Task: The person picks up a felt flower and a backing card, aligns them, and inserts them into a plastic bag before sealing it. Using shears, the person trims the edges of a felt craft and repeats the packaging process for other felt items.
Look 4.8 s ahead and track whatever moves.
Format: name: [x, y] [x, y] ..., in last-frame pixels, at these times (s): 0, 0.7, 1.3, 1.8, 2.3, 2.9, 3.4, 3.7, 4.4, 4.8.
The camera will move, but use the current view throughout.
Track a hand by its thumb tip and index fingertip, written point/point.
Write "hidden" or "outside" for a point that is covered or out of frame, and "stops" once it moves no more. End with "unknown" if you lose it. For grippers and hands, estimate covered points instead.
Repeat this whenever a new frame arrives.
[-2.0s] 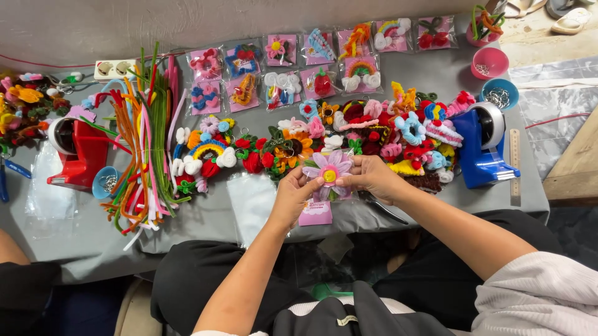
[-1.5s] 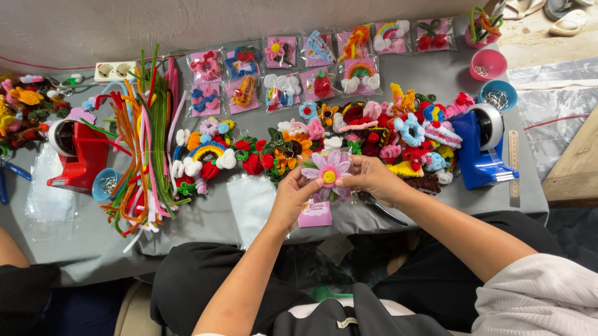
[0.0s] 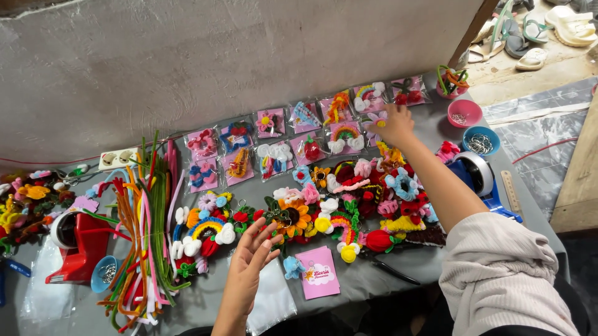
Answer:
pink backing card: [318, 272] [318, 272] [318, 272] [318, 272] [318, 272] [318, 275] [318, 265] [318, 264] [316, 223] [311, 259]
clear plastic bag: [271, 294] [271, 294] [271, 294] [271, 294] [271, 294] [271, 294] [258, 295] [240, 281] [295, 280] [303, 288]
left hand: [267, 240]/[264, 218] [256, 242]/[249, 218] [243, 257]/[242, 261] [243, 275]/[225, 279] [241, 266]/[225, 267] [227, 265]/[225, 264] [231, 263]/[234, 262] [214, 257]/[220, 256] [291, 254]/[292, 250] [291, 258]/[292, 252]
right hand: [366, 126]/[382, 109] [367, 135]/[380, 113] [344, 223]/[341, 212] [326, 278]/[326, 253] [332, 277]/[333, 250] [334, 272]/[340, 247] [332, 254]/[339, 242] [334, 248]/[340, 246] [344, 208]/[343, 201] [341, 231]/[337, 226]

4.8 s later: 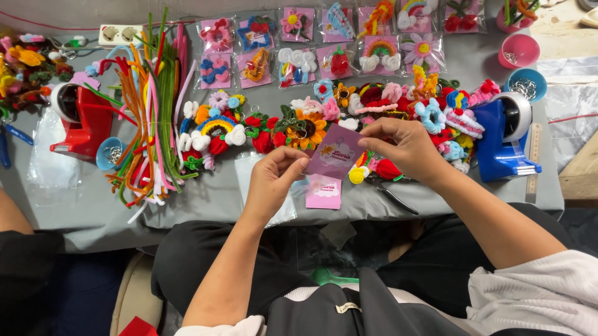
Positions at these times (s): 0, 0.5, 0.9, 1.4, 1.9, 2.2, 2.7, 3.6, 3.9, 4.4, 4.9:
pink backing card: [336, 153] [334, 163] [336, 182] [330, 185] [220, 139] [216, 133] [226, 132] [211, 126] [201, 124] [197, 124] [208, 125]
clear plastic bag: [320, 183] [329, 193] [331, 200] [327, 197] [220, 141] [216, 134] [226, 133] [212, 126] [201, 124] [196, 122] [208, 123]
red cherry keychain with green leaves: [281, 129] [281, 129] [281, 129] [281, 129] [281, 129] [281, 129] [283, 126] [336, 113] [342, 114] stops
left hand: [305, 161]/[307, 156] [331, 178]/[332, 165] [333, 182]/[337, 177] [328, 188]/[330, 182] [219, 145]/[218, 137] [218, 140]/[218, 137] [224, 138]/[225, 132] [208, 135]/[210, 124] [200, 133]/[203, 125] [193, 133]/[195, 127] [202, 132]/[208, 126]
right hand: [362, 143]/[358, 137] [352, 153]/[349, 143] [351, 176]/[344, 162] [349, 164]/[341, 157] [351, 139]/[347, 137] [320, 125]/[319, 126] [299, 124]/[308, 130] [356, 98]/[357, 98] [362, 101]/[359, 94] [313, 97]/[311, 95] [381, 115]/[378, 112]

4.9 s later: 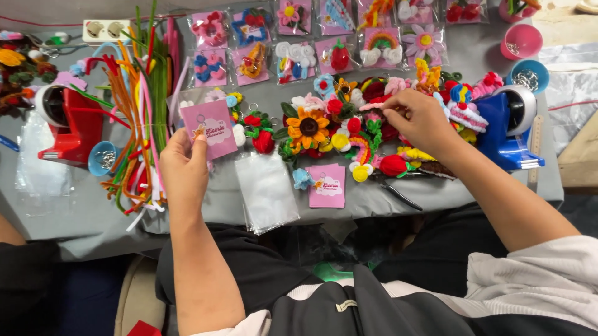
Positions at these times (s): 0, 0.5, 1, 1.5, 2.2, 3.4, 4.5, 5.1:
pink backing card: [209, 130] [223, 131] [227, 132] [228, 134] [240, 133] [345, 157] [348, 168] [341, 168]
clear plastic bag: [208, 128] [223, 131] [227, 132] [228, 134] [240, 133] [344, 159] [347, 165] [342, 165]
light blue bear-shaped ring craft: [435, 112] [435, 112] [435, 112] [434, 113] [417, 120] [356, 170] [346, 170] [344, 169]
left hand: [203, 138]/[209, 131] [215, 137]/[221, 132] [219, 138]/[224, 131] [223, 139]/[225, 133] [234, 139]/[237, 126] [347, 176]/[342, 172] [350, 178]/[342, 183] [337, 172]/[329, 186]
right hand: [386, 113]/[382, 110] [461, 91]/[452, 90] [459, 105]/[448, 109] [449, 114]/[436, 94] [424, 120]/[420, 116] [366, 173]/[360, 159] [363, 163]/[356, 161] [364, 164]/[357, 161]

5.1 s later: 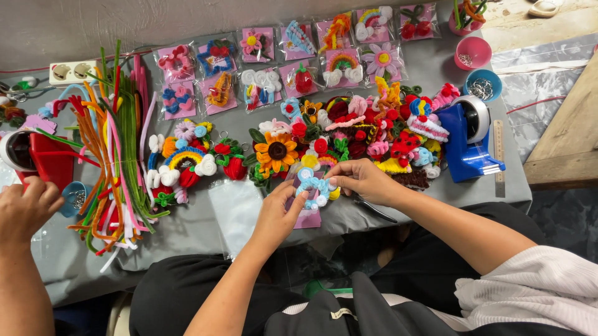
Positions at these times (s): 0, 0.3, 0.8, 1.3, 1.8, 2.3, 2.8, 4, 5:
pink backing card: [309, 188] [297, 185] [263, 175] [270, 173] [275, 174] [315, 201] [319, 203] [318, 238] [310, 241]
clear plastic bag: [309, 185] [297, 183] [263, 175] [270, 175] [274, 176] [315, 204] [319, 206] [316, 237] [313, 235]
light blue bear-shaped ring craft: [313, 189] [313, 191] [314, 203] [328, 225] [327, 196] [359, 127] [346, 144] [330, 196] [332, 206]
left hand: [305, 192]/[299, 207] [289, 186]/[299, 189] [242, 175]/[241, 156] [252, 175]/[255, 167] [256, 174]/[257, 172] [304, 191]/[308, 191] [313, 195]/[314, 197] [317, 208]/[322, 211] [310, 196]/[322, 200]
right hand: [330, 182]/[324, 180] [331, 182]/[324, 181] [327, 203]/[322, 197] [338, 222]/[333, 219] [342, 188]/[337, 188] [383, 129]/[376, 123] [368, 145]/[361, 140] [349, 194]/[341, 194] [349, 204]/[342, 202]

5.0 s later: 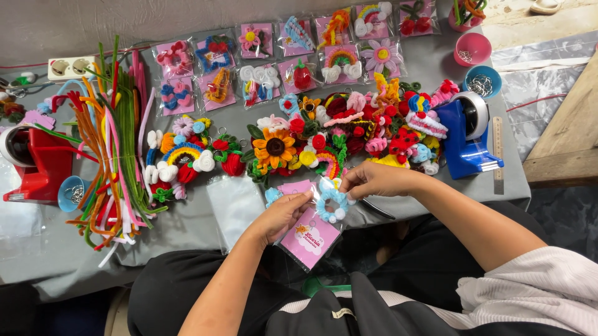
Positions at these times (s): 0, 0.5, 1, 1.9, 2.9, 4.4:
pink backing card: [310, 238] [312, 236] [316, 190] [308, 187] [315, 189] [311, 184]
clear plastic bag: [313, 231] [314, 231] [324, 180] [318, 175] [326, 180] [327, 177]
light blue bear-shaped ring craft: [332, 203] [328, 200] [341, 160] [326, 168] [326, 177] [323, 178]
left hand: [310, 193]/[322, 197] [304, 190]/[318, 192] [301, 192]/[305, 171] [295, 182]/[298, 170] [307, 190]/[310, 170] [316, 188]/[314, 172]
right hand: [349, 200]/[342, 199] [342, 197]/[336, 192] [356, 159]/[353, 157] [367, 166]/[350, 155] [342, 181]/[347, 178] [344, 177]/[338, 171]

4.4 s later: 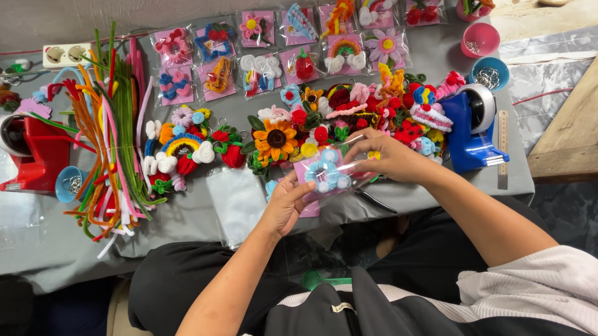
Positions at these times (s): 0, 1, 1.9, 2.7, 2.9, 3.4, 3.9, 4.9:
clear plastic bag: [330, 171] [320, 171] [327, 176] [317, 171] [315, 177] [309, 169] [308, 169] [307, 174]
light blue bear-shaped ring craft: [326, 172] [319, 170] [326, 176] [317, 177] [313, 185] [308, 175] stops
left hand: [318, 182]/[317, 165] [312, 181]/[304, 165] [320, 186]/[319, 173] [287, 165]/[302, 156] [304, 175]/[301, 159] [287, 164]/[293, 163] [289, 165]/[291, 167] [284, 162]/[285, 156]
right hand: [348, 171]/[341, 165] [350, 173]/[348, 168] [344, 174]/[345, 174] [347, 172]/[346, 164] [343, 181]/[341, 174] [336, 169]/[339, 133] [338, 158]/[346, 149] [334, 162]/[329, 159]

